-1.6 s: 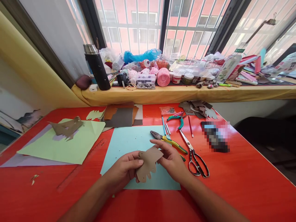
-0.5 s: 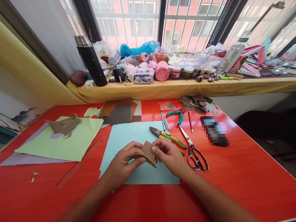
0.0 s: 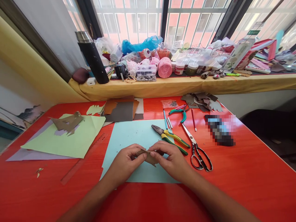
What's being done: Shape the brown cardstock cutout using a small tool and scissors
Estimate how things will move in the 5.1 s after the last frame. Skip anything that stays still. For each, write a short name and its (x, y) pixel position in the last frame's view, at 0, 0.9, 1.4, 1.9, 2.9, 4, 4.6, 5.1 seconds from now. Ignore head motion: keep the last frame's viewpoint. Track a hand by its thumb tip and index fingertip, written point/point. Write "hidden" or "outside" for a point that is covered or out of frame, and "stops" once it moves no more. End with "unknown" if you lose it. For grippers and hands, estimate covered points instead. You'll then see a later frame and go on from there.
brown cardstock cutout: (149, 157) (147, 156) (148, 157) (146, 148) (146, 149) (147, 150) stops
left hand: (148, 153)/(151, 161) (143, 149)/(149, 156) (145, 148)/(150, 157) (145, 146)/(151, 150) (145, 147)/(149, 148) (148, 149)/(151, 150) (147, 147)/(152, 150) (146, 146)/(152, 148)
right hand: (151, 152)/(148, 156) (154, 152)/(143, 152) (154, 152)/(143, 153) (151, 151)/(150, 142) (153, 146)/(149, 145) (150, 147)/(153, 152) (151, 148)/(154, 152) (157, 141)/(155, 151)

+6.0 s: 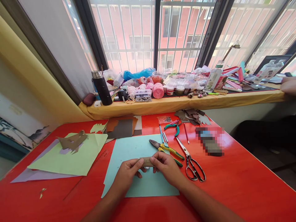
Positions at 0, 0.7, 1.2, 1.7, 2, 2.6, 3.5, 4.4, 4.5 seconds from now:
right hand: (150, 157)/(152, 163) (153, 154)/(152, 164) (148, 161)/(151, 165) stops

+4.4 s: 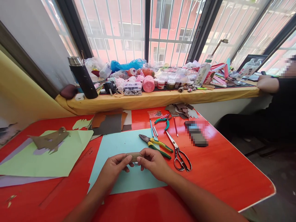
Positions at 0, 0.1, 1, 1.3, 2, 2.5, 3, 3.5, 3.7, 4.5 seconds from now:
brown cardstock cutout: (134, 157) (135, 156) (134, 157) (134, 158) (131, 155) (132, 155) (132, 155) (132, 155) (132, 155) (129, 153)
blue pen: (152, 129) (152, 129) (152, 129) (152, 129) (152, 129) (148, 123) (148, 123) (148, 123) (147, 123) (137, 145)
left hand: (132, 155)/(137, 157) (133, 155)/(137, 158) (133, 156)/(136, 159) (133, 156)/(136, 159) (128, 152)/(134, 152) (128, 153)/(135, 152) (128, 153)/(135, 153) (128, 152)/(135, 154) (128, 152)/(135, 154) (127, 150)/(133, 151)
right hand: (136, 158)/(141, 161) (136, 158)/(141, 162) (137, 154)/(140, 161) (137, 155)/(139, 162) (148, 130)/(152, 129) (153, 130)/(152, 129) (151, 128)/(151, 125) (153, 125)/(151, 124) (151, 125)/(149, 124) (144, 137)/(145, 134)

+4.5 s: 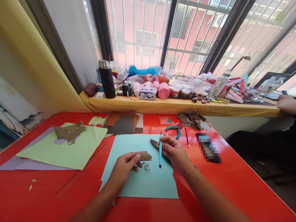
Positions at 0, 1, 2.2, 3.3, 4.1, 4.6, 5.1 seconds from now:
brown cardstock cutout: (143, 156) (143, 155) (143, 156) (144, 157) (145, 156) (147, 161) (150, 162)
blue pen: (160, 150) (171, 157) (165, 165) (165, 167) (173, 160) (165, 162) (169, 160)
left hand: (142, 153)/(146, 155) (142, 153)/(144, 153) (144, 155)/(145, 161) (145, 157)/(146, 161) (143, 153)/(147, 153) (147, 157)/(150, 161) (148, 158)/(151, 163)
right hand: (160, 143)/(160, 140) (160, 154)/(157, 160) (152, 162)/(149, 167) (151, 164)/(149, 168) (160, 154)/(155, 154) (154, 160)/(152, 161) (156, 155)/(154, 161)

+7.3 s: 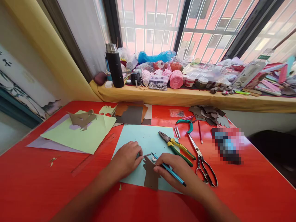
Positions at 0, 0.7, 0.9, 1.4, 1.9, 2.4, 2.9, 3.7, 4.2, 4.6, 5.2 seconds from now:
blue pen: (169, 170) (168, 168) (167, 166) (172, 155) (185, 137) stops
left hand: (141, 156)/(140, 157) (146, 157)/(149, 157) (147, 156)/(147, 160) (147, 155)/(148, 159) (147, 155)/(149, 159) (147, 155)/(150, 158) (149, 153)/(152, 156) (148, 158)/(153, 161) (149, 158)/(154, 159) (148, 159)/(155, 157) (147, 159)/(155, 157)
right hand: (157, 168)/(160, 174) (160, 163)/(160, 166) (161, 161)/(159, 163) (165, 149)/(162, 148) (190, 136)/(183, 136) (179, 140)/(175, 139) (160, 159)/(160, 161) (159, 159)/(161, 161) (158, 157)/(159, 159) stops

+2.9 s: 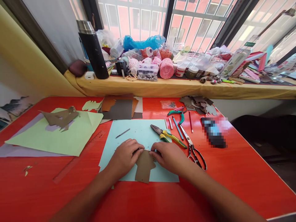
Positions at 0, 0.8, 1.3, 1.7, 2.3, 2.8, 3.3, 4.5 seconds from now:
left hand: (141, 148)/(145, 150) (141, 153)/(146, 155) (142, 153)/(147, 153) (140, 154)/(148, 151) (140, 155)/(148, 151) (140, 156)/(148, 151) (140, 157)/(148, 152) (143, 153)/(148, 150)

